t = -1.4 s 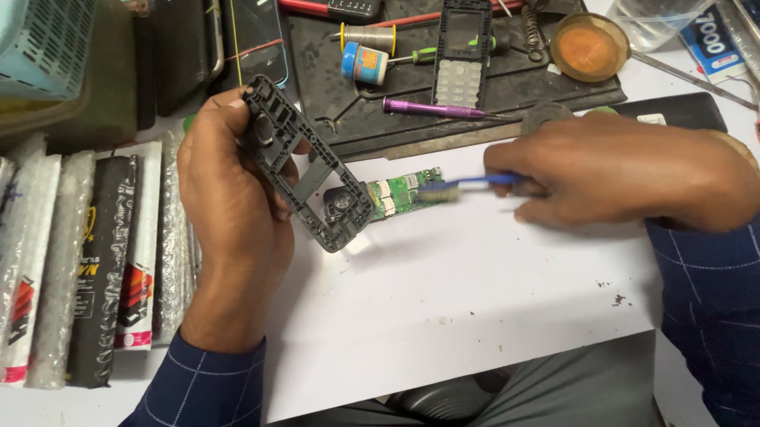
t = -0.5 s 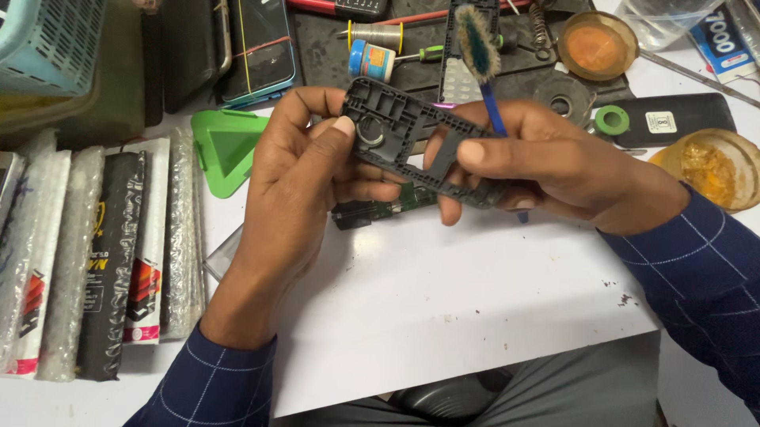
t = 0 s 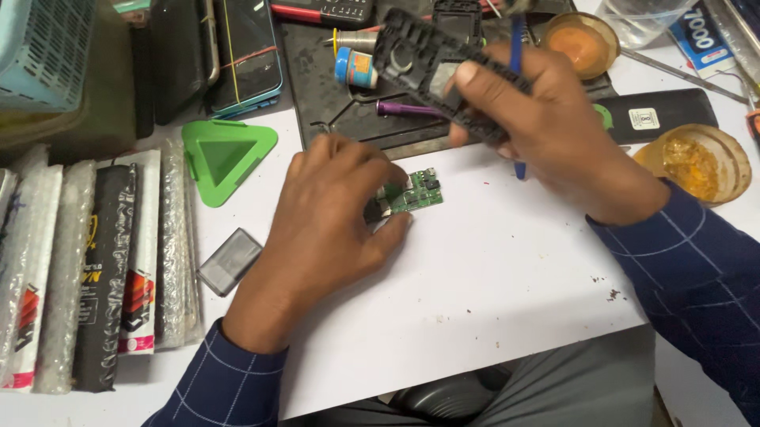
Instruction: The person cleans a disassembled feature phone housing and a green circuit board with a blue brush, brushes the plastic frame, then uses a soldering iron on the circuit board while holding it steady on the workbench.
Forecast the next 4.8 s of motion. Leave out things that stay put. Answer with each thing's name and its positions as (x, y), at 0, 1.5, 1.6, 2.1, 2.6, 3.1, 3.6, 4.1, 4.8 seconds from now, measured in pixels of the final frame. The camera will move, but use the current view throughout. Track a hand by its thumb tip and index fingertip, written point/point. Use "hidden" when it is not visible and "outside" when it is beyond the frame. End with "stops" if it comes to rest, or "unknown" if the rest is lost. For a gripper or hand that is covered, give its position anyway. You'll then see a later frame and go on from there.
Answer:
black plastic phone frame: (449, 78) (387, 194) (391, 198) (390, 159) (401, 128) (408, 115) (412, 106) (413, 101) (399, 90)
blue toothbrush: (518, 59) (427, 154) (428, 161) (427, 164) (450, 98) (457, 87) (461, 79) (494, 72) (436, 131)
green circuit board assembly: (392, 198) (396, 255) (396, 255) (396, 255) (396, 255) (396, 255) (396, 255) (396, 255) (415, 249)
left hand: (399, 217)/(395, 181) (314, 167)/(311, 155) (305, 159)/(304, 149) (324, 166)/(315, 148) (342, 139)/(334, 127) (345, 142)/(331, 101) (348, 146)/(338, 105) (403, 227)/(399, 190) (417, 271)/(422, 262)
right hand: (464, 73)/(450, 99) (428, 222)/(424, 156) (430, 230)/(419, 161) (420, 189)/(406, 148) (443, 118)/(447, 86) (448, 105)/(452, 81) (450, 98)/(463, 53) (461, 75)/(474, 56) (426, 143)/(438, 128)

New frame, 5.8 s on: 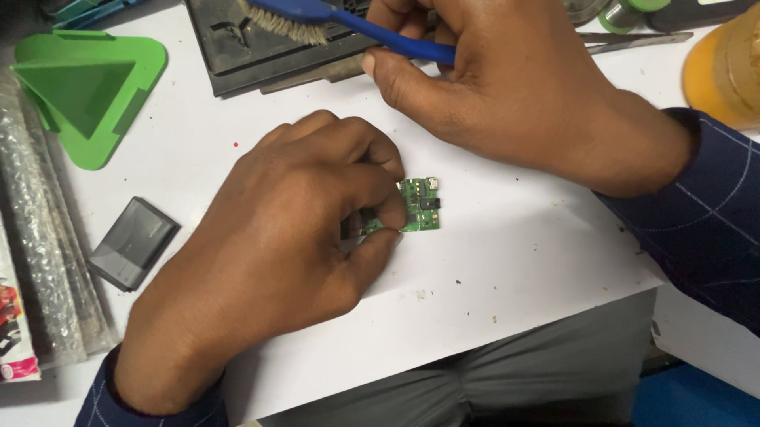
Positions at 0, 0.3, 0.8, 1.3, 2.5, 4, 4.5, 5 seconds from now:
blue toothbrush: (392, 40) (398, 35) (399, 35) (400, 33) (402, 45) (351, 105) stops
green circuit board assembly: (398, 211) (362, 212) (363, 199) (375, 197) (352, 214) (357, 198) (347, 195) (333, 160)
left hand: (389, 238)/(388, 227) (368, 229)/(374, 185) (382, 213)/(375, 174) (366, 199)/(375, 173) (291, 174)/(322, 137) (227, 94)/(244, 67) (303, 237)/(307, 159) (274, 188)/(277, 145)
right hand: (389, 67)/(394, 38) (385, 65)/(388, 27) (384, 67)/(394, 30) (387, 66)/(394, 29) (397, 67)/(400, 47) (392, 213)/(370, 160) (391, 200)/(364, 159) (374, 152)/(362, 116)

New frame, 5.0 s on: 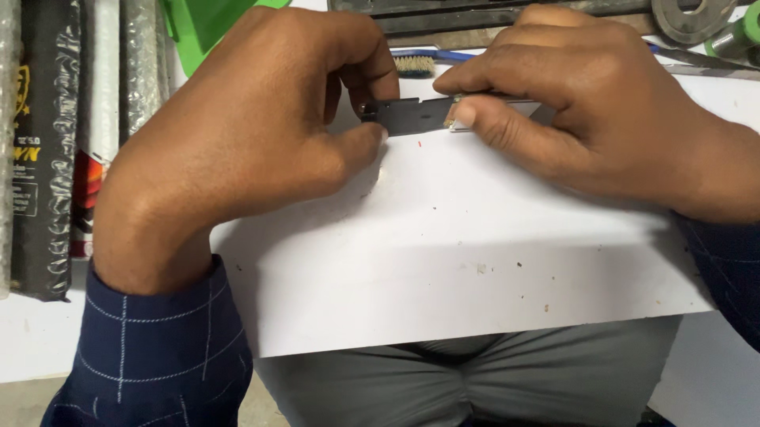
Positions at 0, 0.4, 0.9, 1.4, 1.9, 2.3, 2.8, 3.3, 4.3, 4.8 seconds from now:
green circuit board assembly: (449, 114) (451, 114) (455, 114) (455, 101) (463, 113) (457, 112) (464, 97) (481, 62) stops
left hand: (360, 140)/(374, 99) (367, 127)/(377, 88) (375, 116)/(382, 52) (443, 139)/(430, 68) (452, 109)/(440, 109) (426, 2)/(426, 72) outside (405, 16)/(397, 3) outside/(395, 43) (474, 92)/(422, 38)
right hand: (464, 125)/(457, 90) (462, 129)/(458, 100) (483, 117)/(460, 84) (486, 94)/(464, 49) (483, 112)/(475, 56) (488, 106)/(477, 52) (500, 88)/(489, 43) (512, 53)/(505, 17) (500, 58)/(501, 10) (509, 69)/outside

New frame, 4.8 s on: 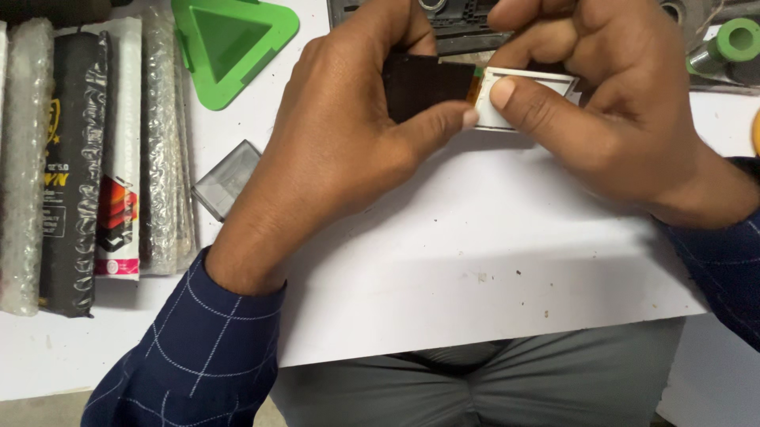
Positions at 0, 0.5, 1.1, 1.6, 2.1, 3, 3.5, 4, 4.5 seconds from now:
black plastic phone frame: (463, 14) (463, 14) (463, 14) (463, 14) (463, 14) (463, 14) (463, 14) (506, 2) (506, 58)
blue toothbrush: (463, 104) (463, 104) (463, 104) (463, 104) (477, 104) outside hidden hidden hidden
green circuit board assembly: (475, 93) (492, 84) (497, 76) (498, 68) (503, 58) outside outside outside outside
left hand: (473, 116)/(425, 71) (381, 77)/(367, 27) outside/(334, 68) (452, 108)/(416, 97) (405, 103)/(389, 65) (403, 24)/(403, 29) outside (427, 9)/outside (439, 39)/outside
right hand: (505, 94)/(511, 21) (533, 84)/(575, 128) (537, 76)/(593, 125) (535, 68)/(548, 93) (549, 58)/(578, 99) outside outside outside outside

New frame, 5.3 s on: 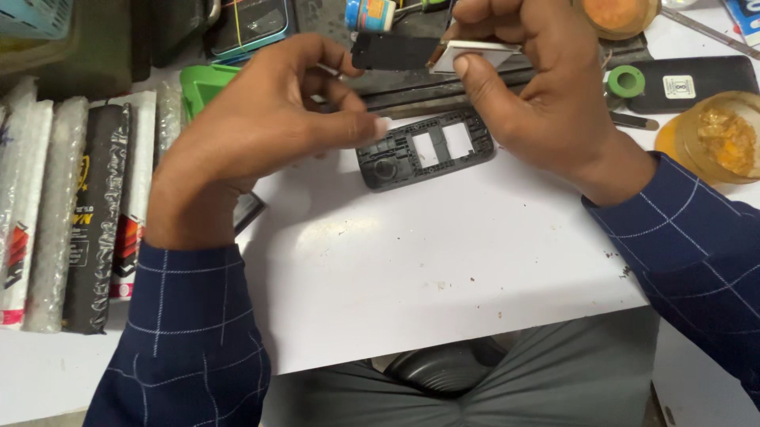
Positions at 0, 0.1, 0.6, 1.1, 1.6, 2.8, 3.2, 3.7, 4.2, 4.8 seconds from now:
black plastic phone frame: (425, 148) (425, 148) (425, 148) (425, 148) (425, 150) (392, 119) (390, 129) (400, 125) stops
green circuit board assembly: (437, 56) (436, 56) (419, 70) (413, 76) (442, 41) (419, 197) (414, 211) stops
left hand: (373, 131)/(359, 80) (394, 122)/(373, 71) (398, 94)/(390, 32) (390, 105)/(388, 20) (396, 176)/(372, 70) (354, 100)/(351, 76) (358, 100)/(352, 75) (443, 128)/(430, 83) outside outside
right hand: (470, 61)/(472, 22) (467, 66)/(468, 28) (461, 88)/(448, 71) (430, 115)/(439, 47) (454, 85)/(477, 25) (447, 225)/(410, 164) (440, 195)/(423, 155) (540, 159)/(536, 159) outside outside

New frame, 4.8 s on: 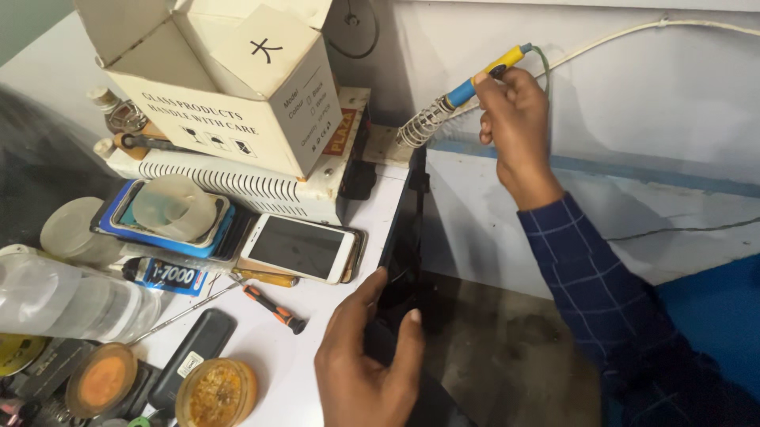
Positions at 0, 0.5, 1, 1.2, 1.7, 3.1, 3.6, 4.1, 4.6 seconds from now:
blue and yellow soldering iron: (463, 91) (503, 80) (531, 136) (470, 222) outside outside outside outside outside
left hand: (410, 312)/(378, 270) (373, 353)/(354, 320) (336, 408)/(320, 379) outside outside outside outside outside outside
right hand: (480, 81)/(482, 81) (528, 56)/(529, 64) (568, 122)/(555, 137) (511, 185)/(490, 207) (334, 351)/(317, 359) (258, 375)/(271, 352) (300, 375)/(294, 394) (268, 426)/(256, 422) outside

